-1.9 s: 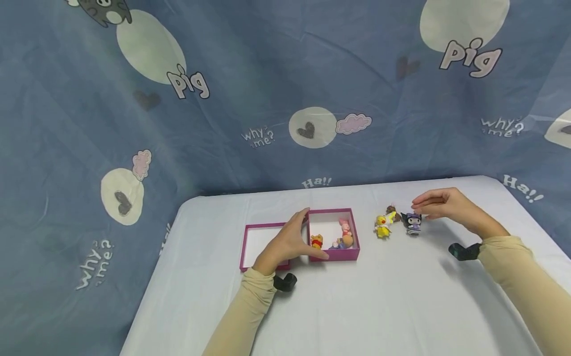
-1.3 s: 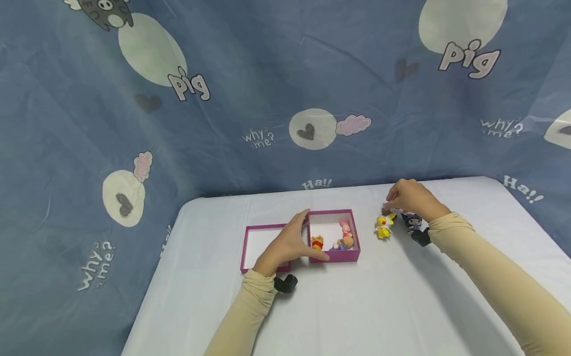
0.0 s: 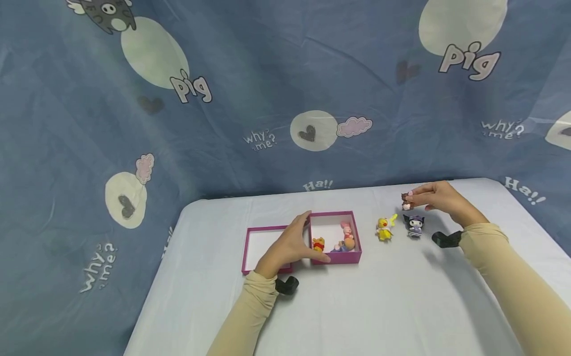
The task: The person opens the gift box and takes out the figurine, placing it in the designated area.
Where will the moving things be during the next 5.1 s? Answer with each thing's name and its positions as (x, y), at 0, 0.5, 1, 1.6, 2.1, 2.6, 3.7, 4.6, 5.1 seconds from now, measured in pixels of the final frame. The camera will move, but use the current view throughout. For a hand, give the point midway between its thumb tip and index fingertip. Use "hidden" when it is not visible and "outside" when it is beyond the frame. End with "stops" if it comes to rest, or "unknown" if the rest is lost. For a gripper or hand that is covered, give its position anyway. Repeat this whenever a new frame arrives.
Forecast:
small brown animal figurine: (407, 202) (432, 215) (438, 228) (437, 229) (440, 228) (442, 228) (440, 228) stops
right hand: (396, 196) (422, 209) (427, 222) (428, 223) (430, 230) (432, 230) (430, 227) (364, 205) (323, 220)

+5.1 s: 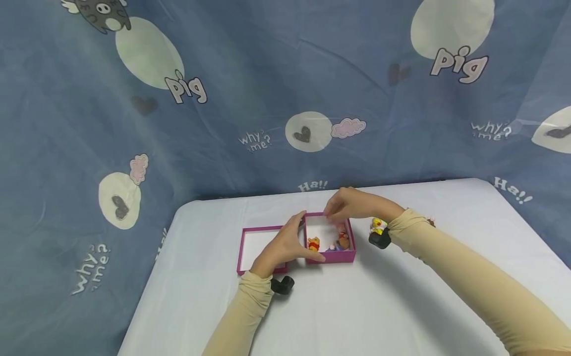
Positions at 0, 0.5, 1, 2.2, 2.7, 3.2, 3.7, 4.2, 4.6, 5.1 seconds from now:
Winnie the Pooh figurine: (313, 244) (313, 244) (313, 244) (317, 248) (320, 246) (320, 245) (321, 240) (327, 234) (333, 227) (351, 217)
right hand: (318, 219) (302, 231) (304, 241) (311, 244) (316, 246) (315, 246) (315, 241) (318, 232) (326, 224) (346, 216)

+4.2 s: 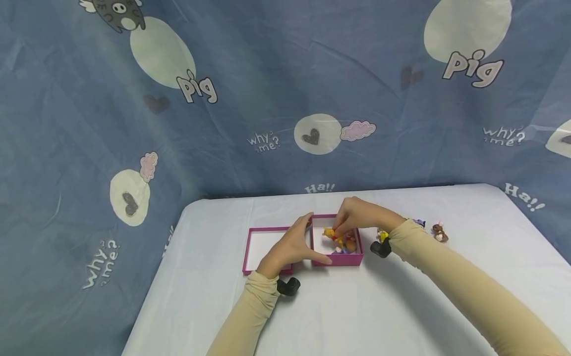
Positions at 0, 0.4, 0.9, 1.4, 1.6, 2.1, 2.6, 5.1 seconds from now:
Winnie the Pooh figurine: (334, 236) (340, 229) (359, 220) (394, 217) (411, 218) (433, 220) (453, 224) (462, 233)
right hand: (325, 234) (333, 226) (354, 219) (387, 218) (404, 217) (426, 220) (444, 223) (458, 226)

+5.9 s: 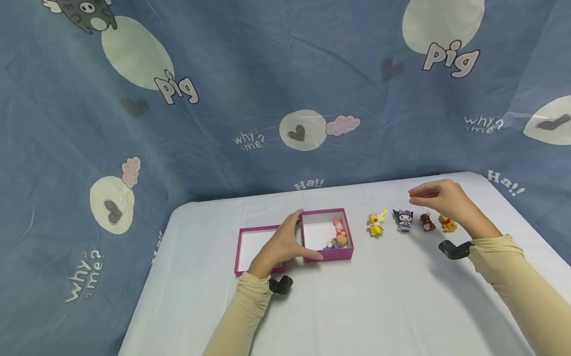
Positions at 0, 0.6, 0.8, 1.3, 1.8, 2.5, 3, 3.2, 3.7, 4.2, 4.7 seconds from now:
pink Piglet figurine: (338, 226) (338, 226) (338, 226) (338, 226) (338, 226) (336, 228) (334, 230) (333, 231) (324, 232) (320, 238) (319, 240)
right hand: (398, 198) (355, 203) (345, 205) (327, 218) (324, 222) (314, 221) (317, 218) (319, 220) (314, 226) (312, 237) (313, 239)

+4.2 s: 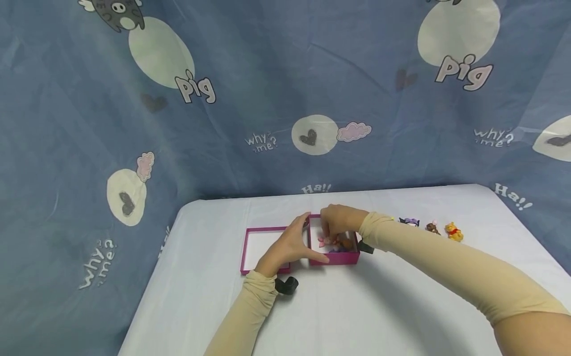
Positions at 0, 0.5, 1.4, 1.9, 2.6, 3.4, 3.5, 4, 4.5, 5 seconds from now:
pink Piglet figurine: (327, 241) (326, 243) (330, 235) (343, 222) (377, 230) (390, 256) stops
right hand: (319, 240) (320, 242) (321, 236) (334, 225) (368, 231) (382, 256) (383, 257) (383, 260) (385, 259) (385, 244)

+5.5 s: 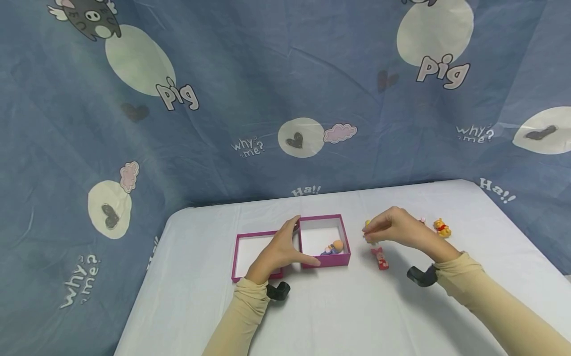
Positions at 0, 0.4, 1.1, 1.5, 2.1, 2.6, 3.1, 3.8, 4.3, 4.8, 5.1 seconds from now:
blue Eeyore figurine: (328, 250) (328, 250) (328, 250) (328, 250) (322, 250) (321, 247) (318, 243) (317, 244) (317, 246) stops
right hand: (356, 236) (340, 232) (313, 245) (315, 250) (317, 253) (311, 248) (308, 245) (305, 247) (304, 240) (306, 244) (307, 250)

